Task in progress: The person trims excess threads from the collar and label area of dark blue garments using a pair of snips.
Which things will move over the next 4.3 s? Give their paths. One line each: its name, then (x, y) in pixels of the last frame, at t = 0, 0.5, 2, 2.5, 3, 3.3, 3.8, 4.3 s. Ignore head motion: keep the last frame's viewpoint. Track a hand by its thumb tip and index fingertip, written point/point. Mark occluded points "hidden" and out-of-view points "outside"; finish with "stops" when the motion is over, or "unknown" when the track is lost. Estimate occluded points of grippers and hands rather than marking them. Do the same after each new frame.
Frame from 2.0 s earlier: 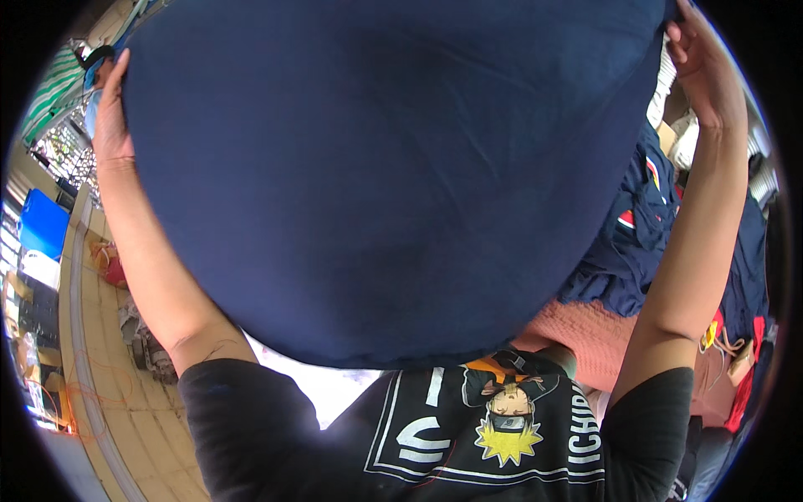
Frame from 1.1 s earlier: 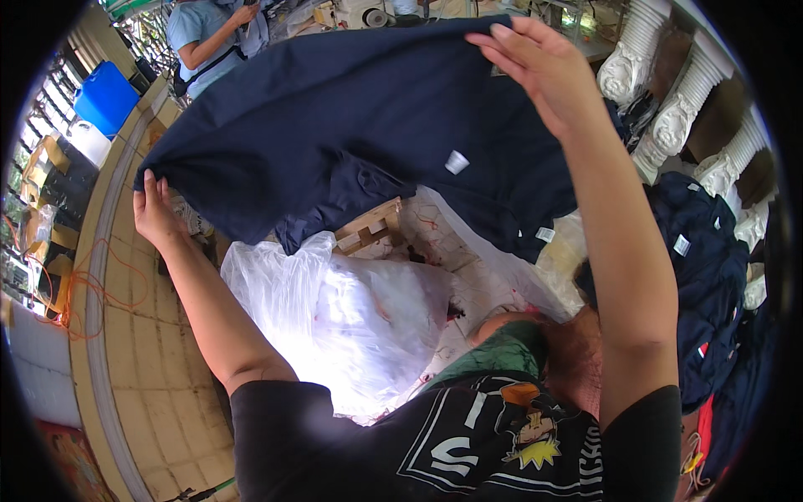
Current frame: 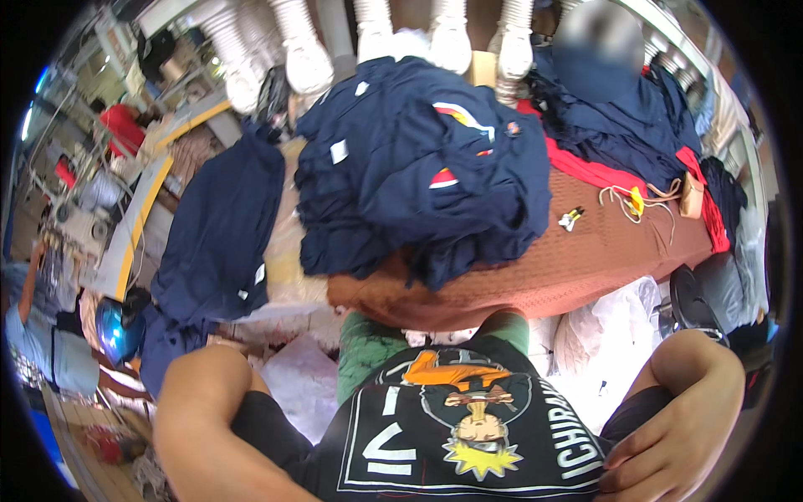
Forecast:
navy T-shirt with printed logo and red label: (445, 157) (477, 146) (592, 123) (419, 283) (454, 188) (491, 179) (462, 196) (456, 209)
left hand: outside (475, 171)/(474, 146) unknown
right hand: outside/(620, 497) (527, 204)/(528, 183) (648, 50)/(644, 20) outside unknown

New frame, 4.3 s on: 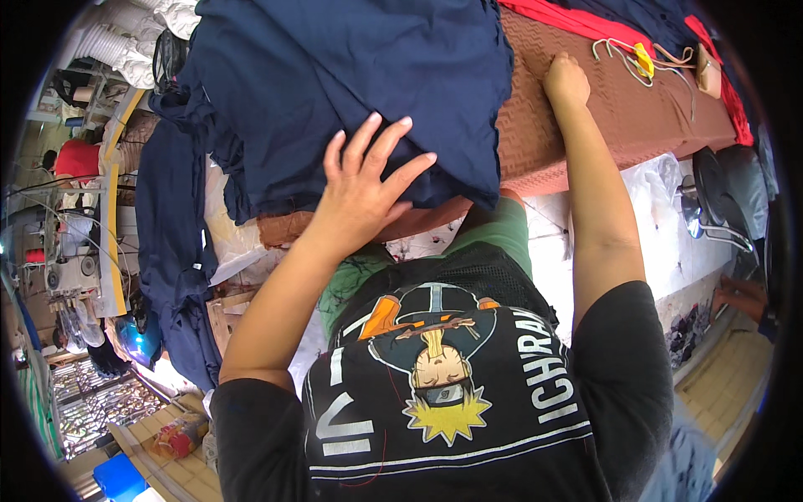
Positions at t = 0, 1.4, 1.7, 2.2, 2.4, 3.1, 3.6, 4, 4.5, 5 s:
navy T-shirt with printed logo and red label: (364, 94) (345, 73) (334, 78) (328, 58) (326, 52) (322, 36) (343, 36) (350, 34) (350, 36) (326, 39)
yellow-handled thread snips: hidden (327, 131) hidden hidden outside outside outside outside outside outside
left hand: (396, 197)/(417, 163) (260, 51)/(253, 31) (227, 44)/(230, 21) unknown
right hand: (557, 66)/(562, 64) (402, 147)/(397, 125) (601, 57)/(592, 31) unknown

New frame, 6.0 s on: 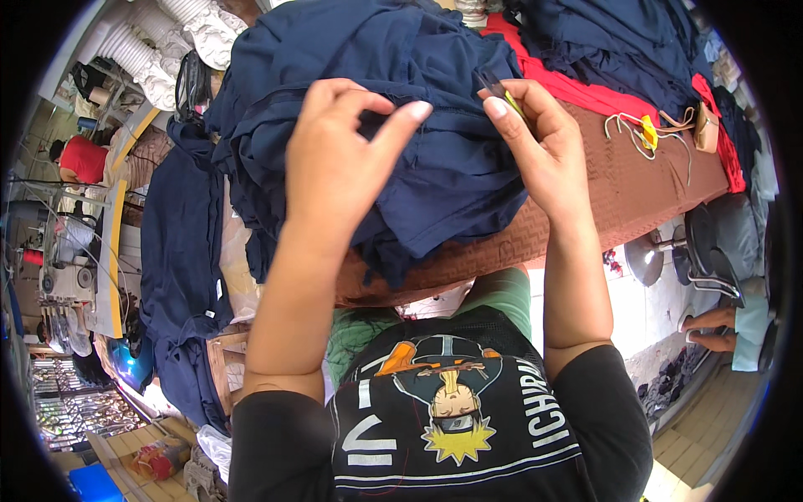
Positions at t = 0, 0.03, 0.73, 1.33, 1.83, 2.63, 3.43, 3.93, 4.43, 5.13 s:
navy T-shirt with printed logo and red label: (383, 125) (383, 125) (386, 121) (387, 119) (389, 121) (398, 135) (399, 135) (399, 135) (442, 192) (409, 130)
yellow-handled thread snips: (502, 95) (497, 94) (472, 114) (459, 132) (490, 121) (499, 117) (471, 137) (478, 134) (563, 109) (522, 139)
left hand: (407, 114)/(381, 110) (411, 116)/(386, 110) (424, 137)/(410, 130) (423, 149)/(419, 135) (415, 85)/(409, 82) (412, 80)/(420, 85) (419, 87)/(424, 92) (405, 78)/(411, 86) outside/(464, 12) (458, 148)/(461, 126)
right hand: (488, 104)/(494, 101) (485, 106)/(491, 102) (460, 123)/(469, 105) (453, 142)/(461, 120) (463, 126)/(470, 103) (484, 124)/(490, 104) (463, 146)/(469, 132) (467, 140)/(473, 125) (533, 105)/(545, 86) (493, 137)/(502, 129)

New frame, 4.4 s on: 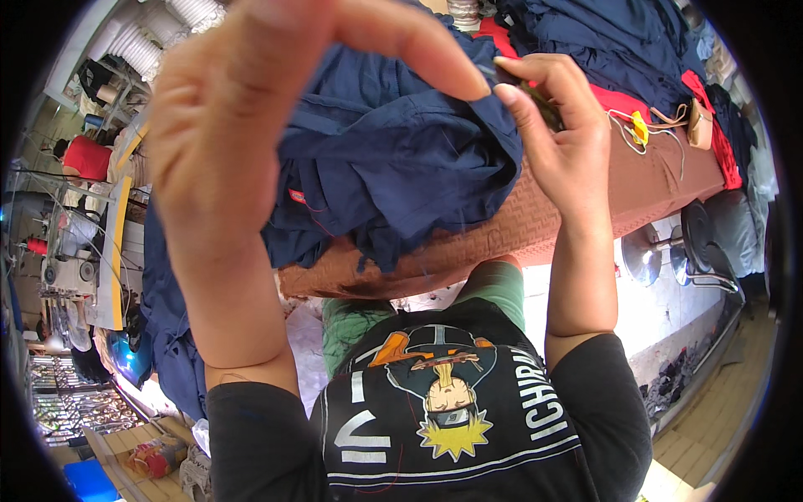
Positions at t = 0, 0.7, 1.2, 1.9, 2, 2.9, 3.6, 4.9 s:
navy T-shirt with printed logo and red label: (389, 138) (391, 121) (389, 121) (405, 137) (396, 142) (324, 127) outside (374, 128)
yellow-handled thread snips: (527, 90) (502, 129) (506, 130) (586, 154) (616, 154) hidden hidden (535, 125)
left hand: outside/(403, 7) (438, 136)/(440, 116) (430, 133)/(432, 119) (381, 149)/(382, 121) (370, 166)/(375, 162) (193, 154)/(173, 133) (105, 133)/(90, 108) (357, 236)/(360, 226)
right hand: (498, 88)/(509, 71) (473, 127)/(483, 120) (479, 128)/(488, 121) (557, 116)/(561, 108) (590, 124)/(591, 117) unknown

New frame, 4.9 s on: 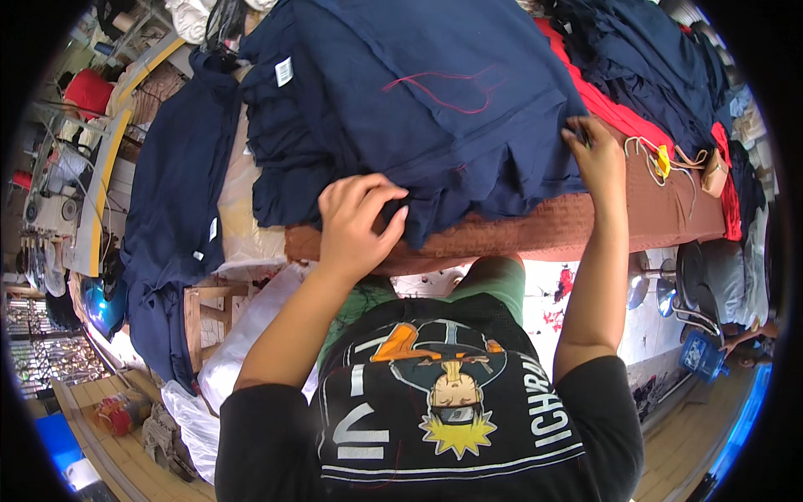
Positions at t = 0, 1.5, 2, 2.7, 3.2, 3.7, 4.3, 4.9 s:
navy T-shirt with printed logo and red label: (433, 94) (455, 82) (460, 76) (440, 93) (423, 75) (415, 63) (423, 65) (423, 72)
yellow-handled thread snips: (582, 134) (512, 106) (504, 108) (524, 131) (494, 103) (455, 73) (457, 70) (464, 87)
left hand: (389, 205)/(396, 194) (446, 115)/(444, 106) (467, 124)/(457, 127) (369, 134)/(372, 99) (312, 86)/(323, 89) (398, 71)/(395, 60) (402, 86)/(398, 68) (395, 92)/(397, 88)
right hand: (576, 127)/(581, 115) (502, 113)/(500, 92) (498, 117)/(494, 95) (513, 132)/(512, 90) (547, 13)/(552, 13) (446, 84)/(443, 62) (445, 80)/(442, 63) (451, 97)/(453, 76)

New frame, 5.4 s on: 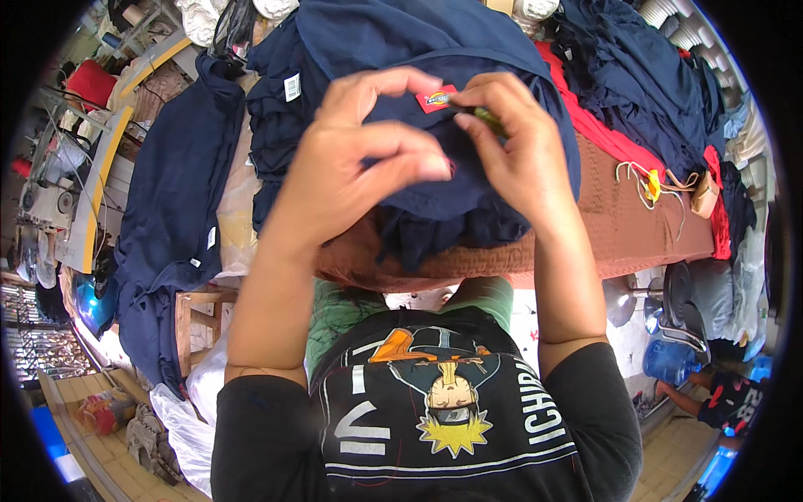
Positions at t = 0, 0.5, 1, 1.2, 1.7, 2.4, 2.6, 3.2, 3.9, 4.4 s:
navy T-shirt with printed logo and red label: (433, 88) (433, 88) (387, 72) (366, 99) (385, 111) (392, 102) (387, 90) (314, 29) (395, 115) (407, 135)
yellow-handled thread snips: (477, 114) (622, 108) (681, 153) (654, 136) (550, 150) (564, 162) (537, 138) (531, 159) (523, 183) (538, 234)
left hand: (419, 137)/(418, 126) (352, 52)/(341, 19) (69, 78)/(79, 63) (113, 145)/(118, 141) (431, 204)/(428, 172) (401, 182)/(415, 154) (399, 186)/(413, 160) (138, 202)/(143, 183) (464, 172)/(473, 151) (477, 274)/(488, 264)
right hand: (469, 118)/(467, 98) (608, 118)/(619, 93) (673, 146)/(685, 129) (641, 130)/(653, 115) (530, 137)/(531, 134) (537, 152)/(539, 142) (501, 132)/(508, 95) outside (494, 184)/(506, 139) (525, 230)/(525, 211)

